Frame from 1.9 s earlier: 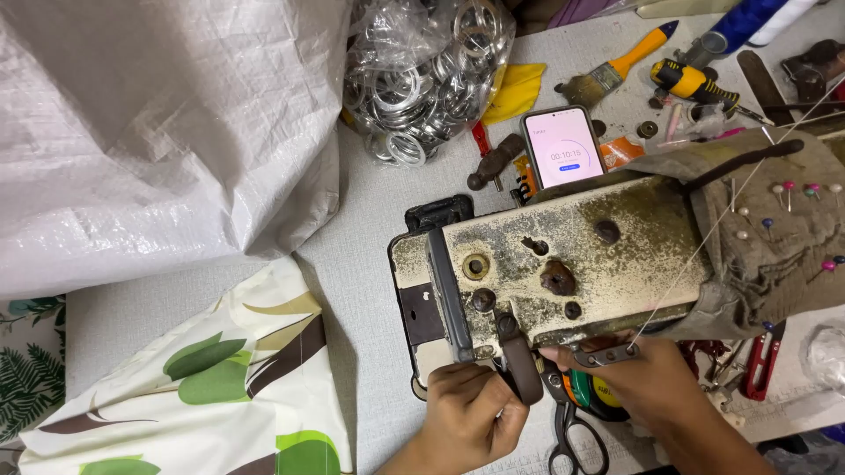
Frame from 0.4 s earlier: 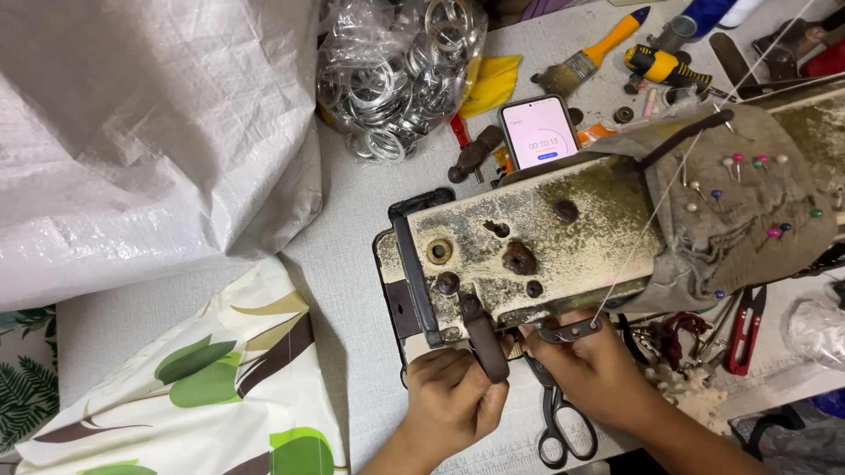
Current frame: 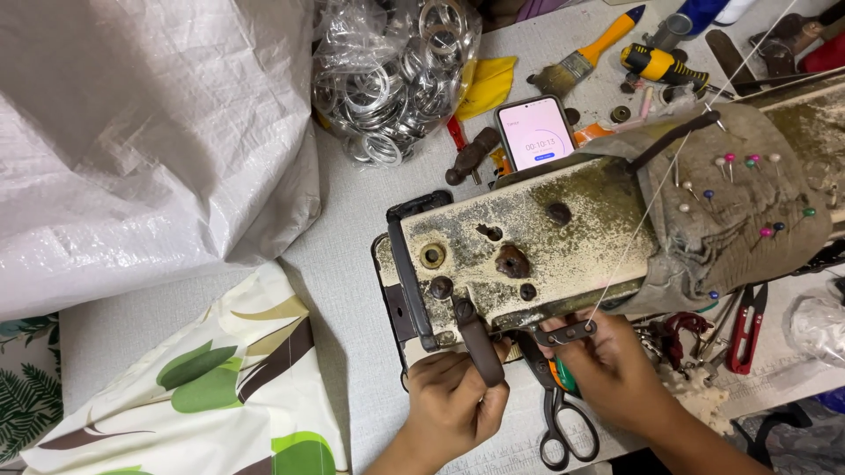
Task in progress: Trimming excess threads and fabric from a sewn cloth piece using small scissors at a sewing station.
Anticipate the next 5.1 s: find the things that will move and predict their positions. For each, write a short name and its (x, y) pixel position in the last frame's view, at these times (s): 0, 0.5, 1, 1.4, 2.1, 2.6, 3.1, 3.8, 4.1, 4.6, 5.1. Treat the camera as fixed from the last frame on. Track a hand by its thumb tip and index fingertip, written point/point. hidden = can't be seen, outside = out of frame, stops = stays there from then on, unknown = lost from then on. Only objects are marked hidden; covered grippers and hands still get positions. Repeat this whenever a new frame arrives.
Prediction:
white sewing thread: (607, 290) (605, 289) (604, 288) (614, 284) (619, 284) (604, 289) (605, 287) (584, 278) (578, 265) (595, 229) (600, 210)
left hand: (494, 368)/(506, 345) (495, 367)/(506, 343) (498, 363)/(503, 345) (506, 367)/(511, 341) (503, 367)/(514, 342) (499, 364)/(506, 343) (499, 365)/(506, 343) (423, 357)/(418, 372) (374, 323)/(372, 319) (395, 282)/(400, 281) (465, 339)/(465, 327)
right hand: (556, 341)/(543, 346) (581, 339)/(589, 354) (535, 350)/(528, 340) (537, 341)/(554, 358) (528, 339)/(562, 356) (536, 339)/(547, 347) (547, 361)/(543, 343) (609, 395)/(604, 396) (621, 436)/(621, 440) (794, 459)/(783, 435) unknown

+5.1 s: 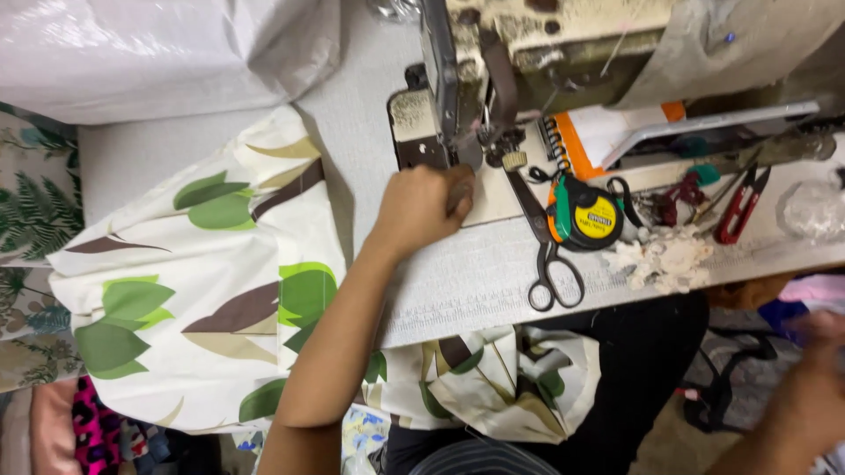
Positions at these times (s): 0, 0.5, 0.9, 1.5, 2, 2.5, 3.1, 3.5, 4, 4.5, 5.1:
white leaf-print cloth: (488, 383) (488, 383) (510, 382) (511, 381) (530, 385) (570, 373) (476, 322) (434, 314) (428, 324) (421, 334) (466, 369)
red thread snips: (742, 203) (742, 203) (742, 203) (742, 203) (742, 203) (742, 203) (742, 203) (742, 203) (752, 212) (643, 373) outside
white sewing thread: (613, 55) (589, 67) (567, 78) (533, 95) stops
left hand: (462, 197)/(463, 189) (480, 175)/(456, 199) (492, 427)/(521, 387) (480, 325)/(445, 358) (529, 320)/(530, 327) (481, 445)/(491, 410) (547, 374)/(529, 302) (464, 284)/(473, 288) (482, 334)/(502, 339) (476, 363)/(502, 380) (322, 368)/(413, 295)

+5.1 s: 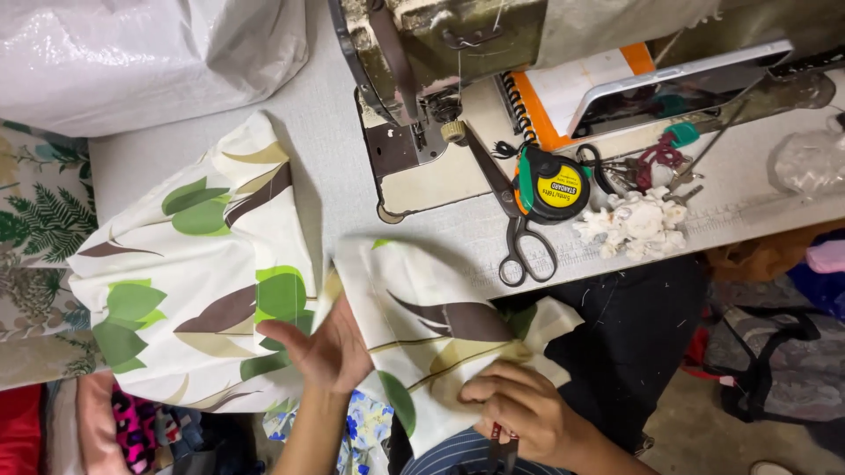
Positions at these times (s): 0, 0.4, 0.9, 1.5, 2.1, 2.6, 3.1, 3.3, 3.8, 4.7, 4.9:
white leaf-print cloth: (429, 336) (446, 267) (431, 280) (405, 275) (401, 273) (408, 261) (399, 258) stops
red thread snips: (503, 442) (459, 363) (481, 324) (514, 284) (462, 275) (448, 277) (439, 282) (427, 284) (458, 320) (442, 338) (471, 313)
left hand: (283, 335)/(375, 267) (419, 221)/(377, 151) (421, 225)/(420, 149) (433, 278)/(447, 229) (427, 320)/(460, 216) (428, 320)/(458, 215) (428, 323)/(452, 203) (427, 318)/(445, 198) (422, 325)/(443, 197) (430, 277)/(446, 202) (431, 272)/(446, 201)
right hand: (470, 405)/(484, 410) (446, 344)/(458, 351) (449, 313)/(471, 315) (481, 288)/(495, 306) (452, 276)/(464, 256) (442, 280)/(452, 260) (447, 255)/(434, 253) (439, 254)/(432, 257) (455, 279)/(456, 281) (427, 321)/(453, 314) (455, 348)/(475, 300)

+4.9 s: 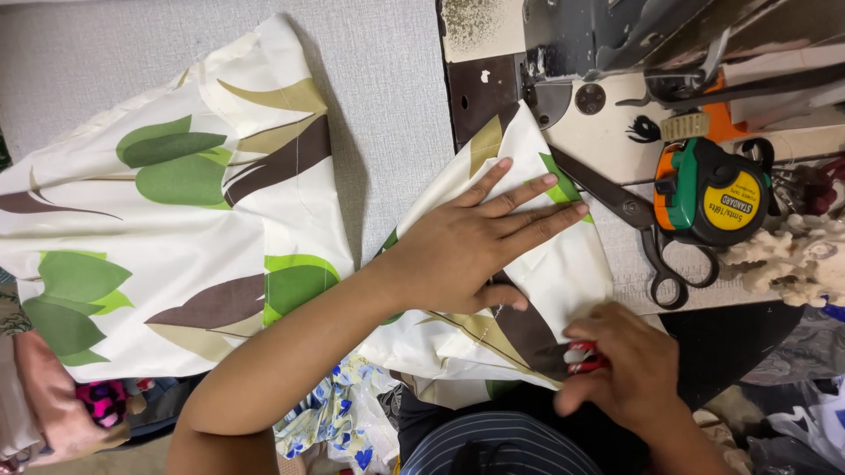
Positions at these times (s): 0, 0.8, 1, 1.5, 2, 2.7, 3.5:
red thread snips: (574, 356) (569, 301) (575, 305) (574, 304) (561, 303) stops
left hand: (537, 306)/(577, 213) (532, 334)/(574, 211) (532, 335)/(574, 211) (530, 332)/(576, 211) (529, 332)/(576, 213) (533, 337)/(574, 212) (509, 344)/(574, 213)
right hand: (546, 394)/(570, 332) (548, 304)/(579, 284) (552, 304)/(581, 288) (552, 305)/(581, 287) (546, 300)/(568, 285) (541, 305)/(568, 288) (540, 305)/(567, 288)

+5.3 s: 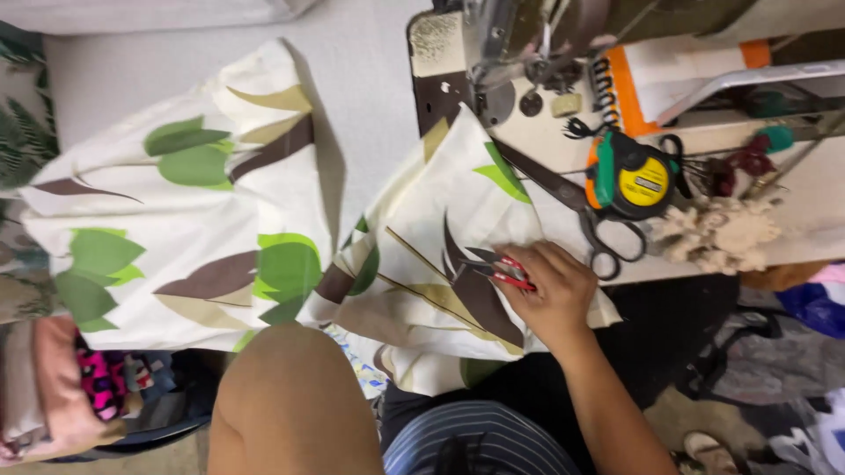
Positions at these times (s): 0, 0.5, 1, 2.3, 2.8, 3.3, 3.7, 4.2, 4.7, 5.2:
red thread snips: (502, 269) (489, 265) (500, 272) (490, 280) (489, 278) (490, 279) (492, 287) (485, 281) (498, 287) (482, 283)
right hand: (490, 262)/(499, 251) (484, 263)/(488, 248) (497, 264)/(497, 256) (476, 280)/(490, 255) (474, 277)/(487, 254) (475, 280)/(489, 258) (476, 286)/(493, 265) (470, 284)/(486, 259) (482, 285)/(498, 263) (468, 286)/(482, 263)

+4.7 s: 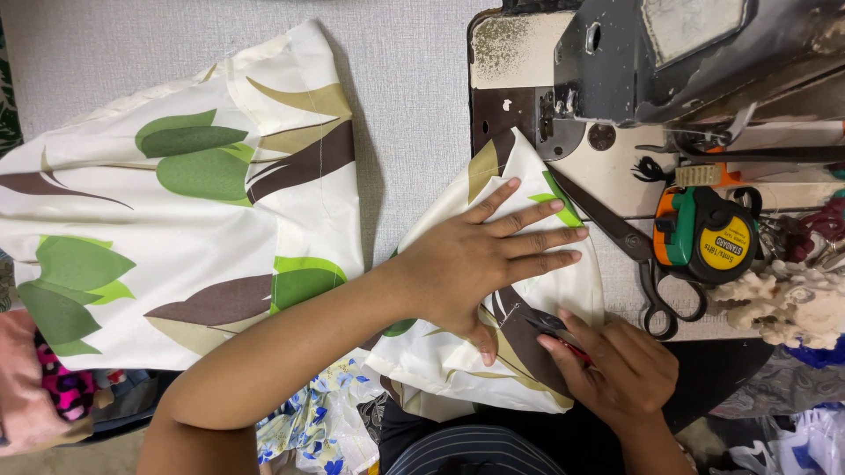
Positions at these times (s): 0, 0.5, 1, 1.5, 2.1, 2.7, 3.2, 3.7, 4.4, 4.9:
red thread snips: (562, 339) (544, 331) (543, 335) (542, 335) (535, 332) (543, 334) (562, 342) (541, 331) (526, 358) (552, 364)
right hand: (543, 332)/(565, 312) (525, 331)/(546, 308) (530, 336)/(547, 320) (525, 336)/(547, 318) (517, 335)/(540, 314) (528, 334)/(549, 318) (546, 333)/(560, 307) (553, 291)/(527, 290) (526, 302)/(529, 312) (534, 325)/(523, 311)

